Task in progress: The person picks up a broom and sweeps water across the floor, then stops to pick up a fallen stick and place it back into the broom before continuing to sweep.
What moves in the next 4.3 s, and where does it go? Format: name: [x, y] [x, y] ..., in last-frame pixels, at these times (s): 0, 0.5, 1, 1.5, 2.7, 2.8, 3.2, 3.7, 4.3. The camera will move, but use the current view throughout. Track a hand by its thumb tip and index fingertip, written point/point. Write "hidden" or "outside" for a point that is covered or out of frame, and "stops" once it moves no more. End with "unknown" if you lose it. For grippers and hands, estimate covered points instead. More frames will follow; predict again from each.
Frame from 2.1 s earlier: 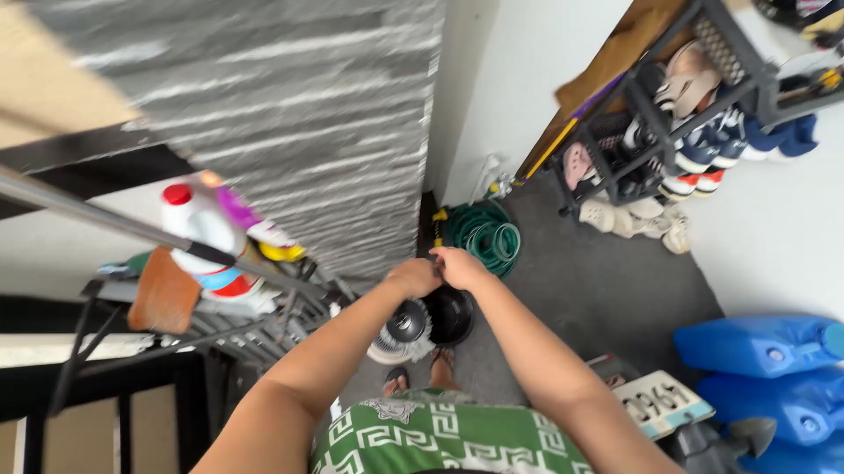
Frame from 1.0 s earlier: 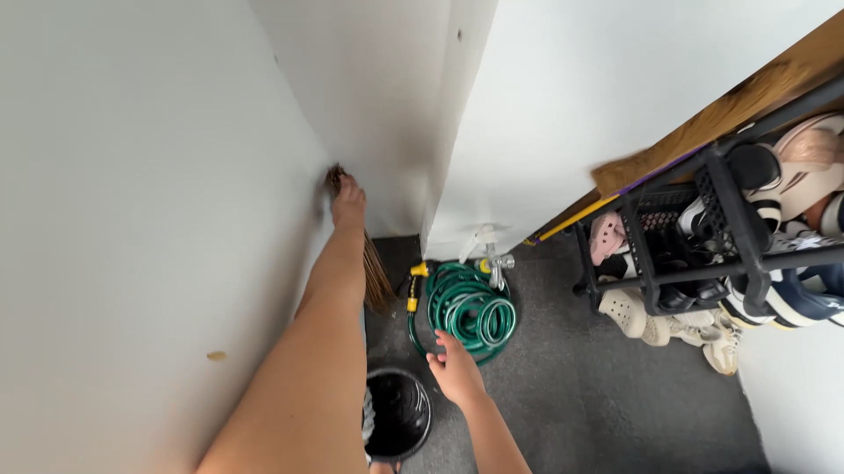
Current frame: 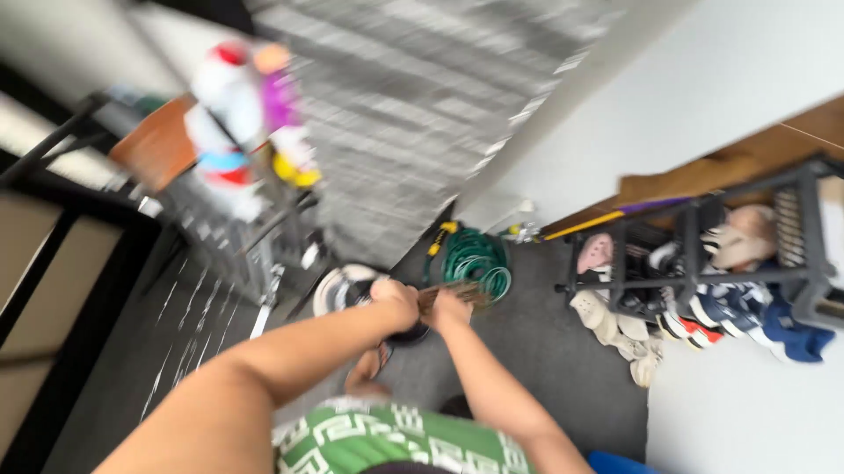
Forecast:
brown stick broom: [442, 298] [222, 348] outside outside outside outside [153, 383] [36, 460] [37, 422]
left hand: [398, 322]/[399, 310] [149, 416]/[163, 389] outside outside outside outside [213, 412]/[182, 413] outside outside/[11, 459]
right hand: [421, 315]/[442, 293] [257, 353]/[237, 321] [167, 465]/[140, 458] outside [173, 433]/[166, 428] [178, 424]/[170, 417] [181, 420]/[174, 413] [153, 389]/[147, 382] [188, 407]/[190, 393]

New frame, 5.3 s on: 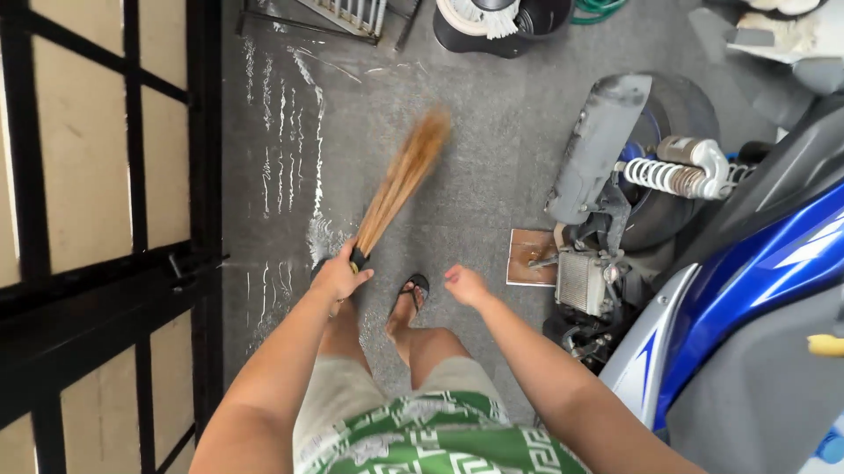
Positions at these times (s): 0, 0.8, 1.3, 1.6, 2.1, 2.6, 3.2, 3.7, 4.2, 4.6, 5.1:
brown stick broom: [396, 191] [397, 189] [398, 185] [396, 180] [398, 148] [406, 142] [408, 145] [323, 168] [316, 185] [401, 223] [315, 184]
single thin broom stick: [332, 66] [332, 66] [332, 66] [332, 66] [332, 66] [332, 66] [342, 87] [326, 123] [387, 145] [419, 178] [400, 197]
left hand: [368, 276]/[350, 235] [335, 211]/[330, 197] [340, 220]/[339, 203] [343, 206]/[341, 193] [346, 173]/[345, 158] [355, 169]/[352, 154] [360, 175]/[357, 162] [300, 233]/[293, 215] [289, 254]/[278, 235] [348, 248]/[354, 229] [293, 254]/[282, 237]
right hand: [447, 285]/[448, 276] [381, 169]/[381, 160] [374, 168]/[375, 161] [386, 162]/[388, 157] [393, 111]/[389, 111] [376, 86]/[374, 78] [378, 101]/[380, 91] [377, 161]/[379, 159] [397, 171]/[397, 171] [420, 190]/[419, 195] [401, 215]/[399, 219]

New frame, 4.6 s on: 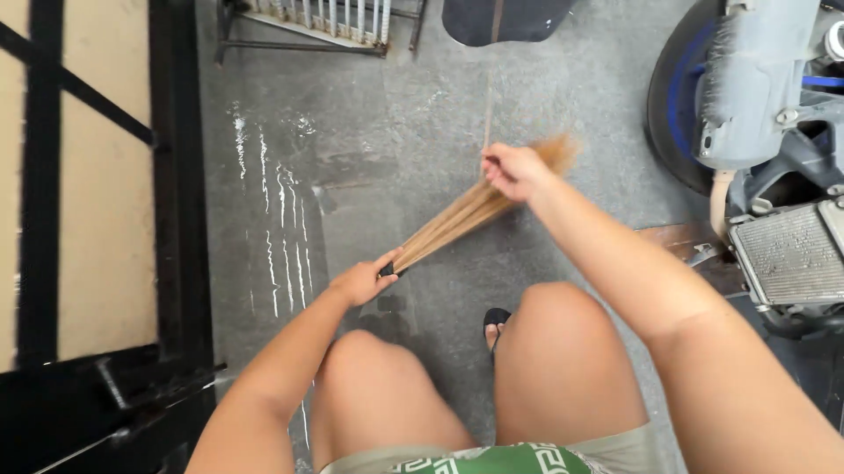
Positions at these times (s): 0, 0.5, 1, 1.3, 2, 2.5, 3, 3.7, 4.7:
brown stick broom: [468, 213] [325, 204] [460, 270] [432, 278] [533, 166] [463, 138] [576, 150] [509, 175] [462, 186]
single thin broom stick: [488, 112] [476, 122] [459, 172] [464, 167] [522, 126] [535, 86] [591, 82] [600, 55] [604, 55]
left hand: [394, 276]/[397, 245] [310, 315]/[289, 293] [374, 354]/[376, 315] [360, 351]/[362, 322] [457, 258]/[452, 229] [458, 233]/[441, 214] [535, 248]/[521, 228] [539, 268]/[512, 251] [485, 284]/[456, 267]
right hand: [487, 150]/[488, 157] [477, 174]/[476, 181] [450, 200]/[451, 207] [456, 191]/[455, 196] [497, 170]/[494, 174] [506, 152]/[500, 158] [549, 140]/[539, 144] [562, 143]/[553, 147] [571, 137]/[561, 141]

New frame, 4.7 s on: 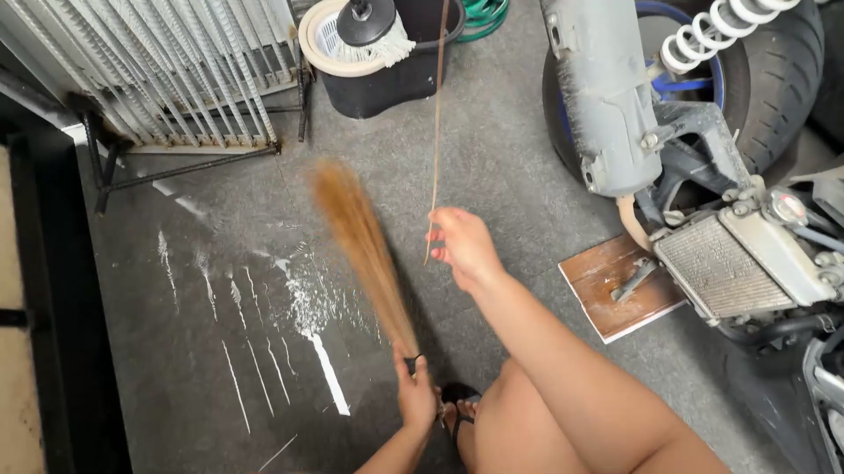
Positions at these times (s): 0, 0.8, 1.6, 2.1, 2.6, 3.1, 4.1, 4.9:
brown stick broom: [372, 263] [476, 208] [471, 211] [445, 177] [301, 271] [308, 262] [209, 262] [235, 332]
single thin broom stick: [438, 132] [454, 142] [431, 146] [409, 148] [401, 160] [319, 213] [284, 240] [321, 215]
left hand: [417, 362]/[387, 348] [469, 292]/[463, 280] [460, 263]/[468, 266] [437, 250]/[439, 246] [371, 348]/[343, 339] [308, 375]/[288, 353] [230, 364]/[212, 341] outside/[214, 439]
right hand: [435, 213]/[431, 217] [445, 226]/[439, 229] [428, 227]/[423, 229] [409, 231]/[403, 237] [407, 224]/[408, 226] [340, 265]/[341, 267] [315, 292]/[312, 298] [304, 277]/[306, 275]

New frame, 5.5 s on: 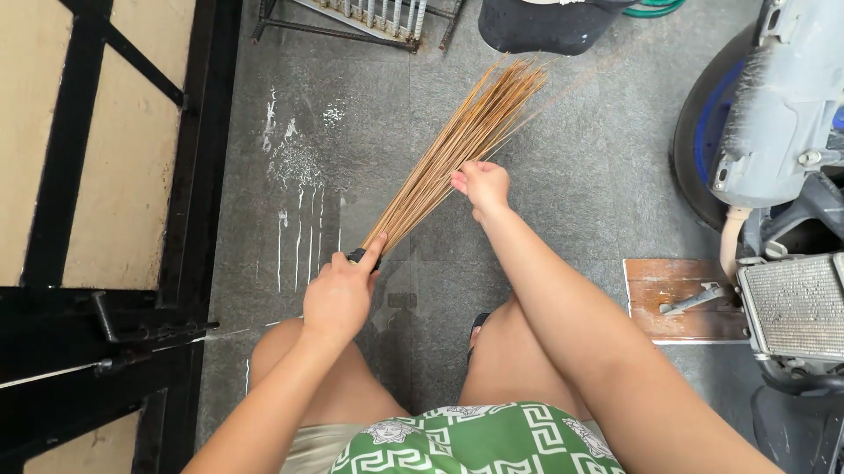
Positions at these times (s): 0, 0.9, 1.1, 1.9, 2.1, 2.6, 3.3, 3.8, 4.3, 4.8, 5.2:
brown stick broom: [439, 165] [447, 145] [444, 141] [522, 91] [525, 96] [545, 102] [399, 161] [384, 170] [208, 176] [338, 233] [379, 308]
single thin broom stick: [508, 136] [471, 156] hidden hidden hidden hidden hidden hidden hidden hidden hidden
left hand: [375, 275]/[382, 235] [396, 245]/[385, 207] [380, 232]/[362, 197] [463, 136]/[449, 118] [467, 137]/[464, 116] [498, 158]/[497, 138] [396, 244]/[374, 230] [352, 252]/[345, 229] [218, 275]/[201, 247] [270, 338]/[270, 311] [285, 403]/[300, 385]
right hand: [466, 162]/[463, 166] [421, 200]/[423, 209] [415, 201]/[424, 202] [582, 57]/[581, 56] [578, 29]/[571, 35] outside/[566, 7] [539, 18]/[533, 28] [389, 138]/[384, 139] [355, 189]/[354, 188] [337, 202]/[330, 194] [381, 259]/[372, 250]

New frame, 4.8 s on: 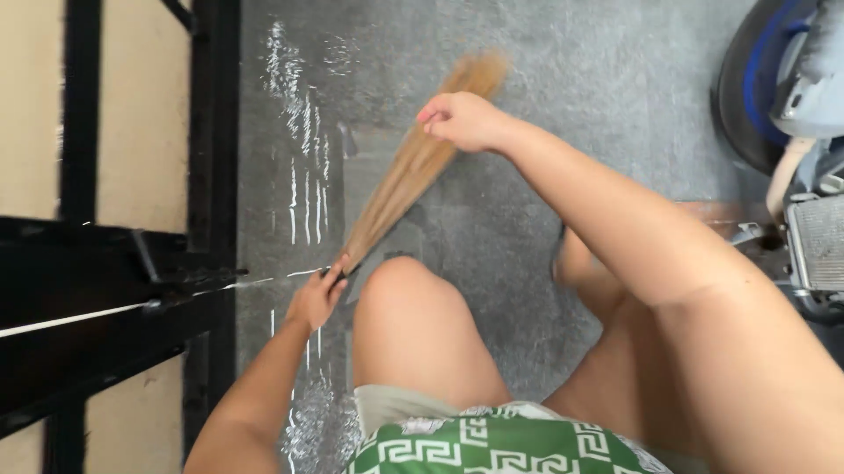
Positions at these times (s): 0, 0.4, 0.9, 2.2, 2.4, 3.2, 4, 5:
brown stick broom: [409, 174] [438, 258] [267, 167] [485, 87] [522, 108] [342, 43] [356, 124] outside
left hand: [341, 283]/[340, 255] [348, 350]/[362, 333] [292, 285]/[274, 259] [424, 180]/[422, 160] [463, 173]/[468, 153] [381, 146]/[362, 127] [337, 251]/[333, 211] outside
right hand: [433, 131]/[421, 123] [456, 202]/[446, 193] [446, 215]/[434, 210] [488, 119]/[483, 103] [476, 89]/[472, 71] [402, 17]/[390, 12] [387, 159]/[348, 141] [458, 381]/[432, 389]

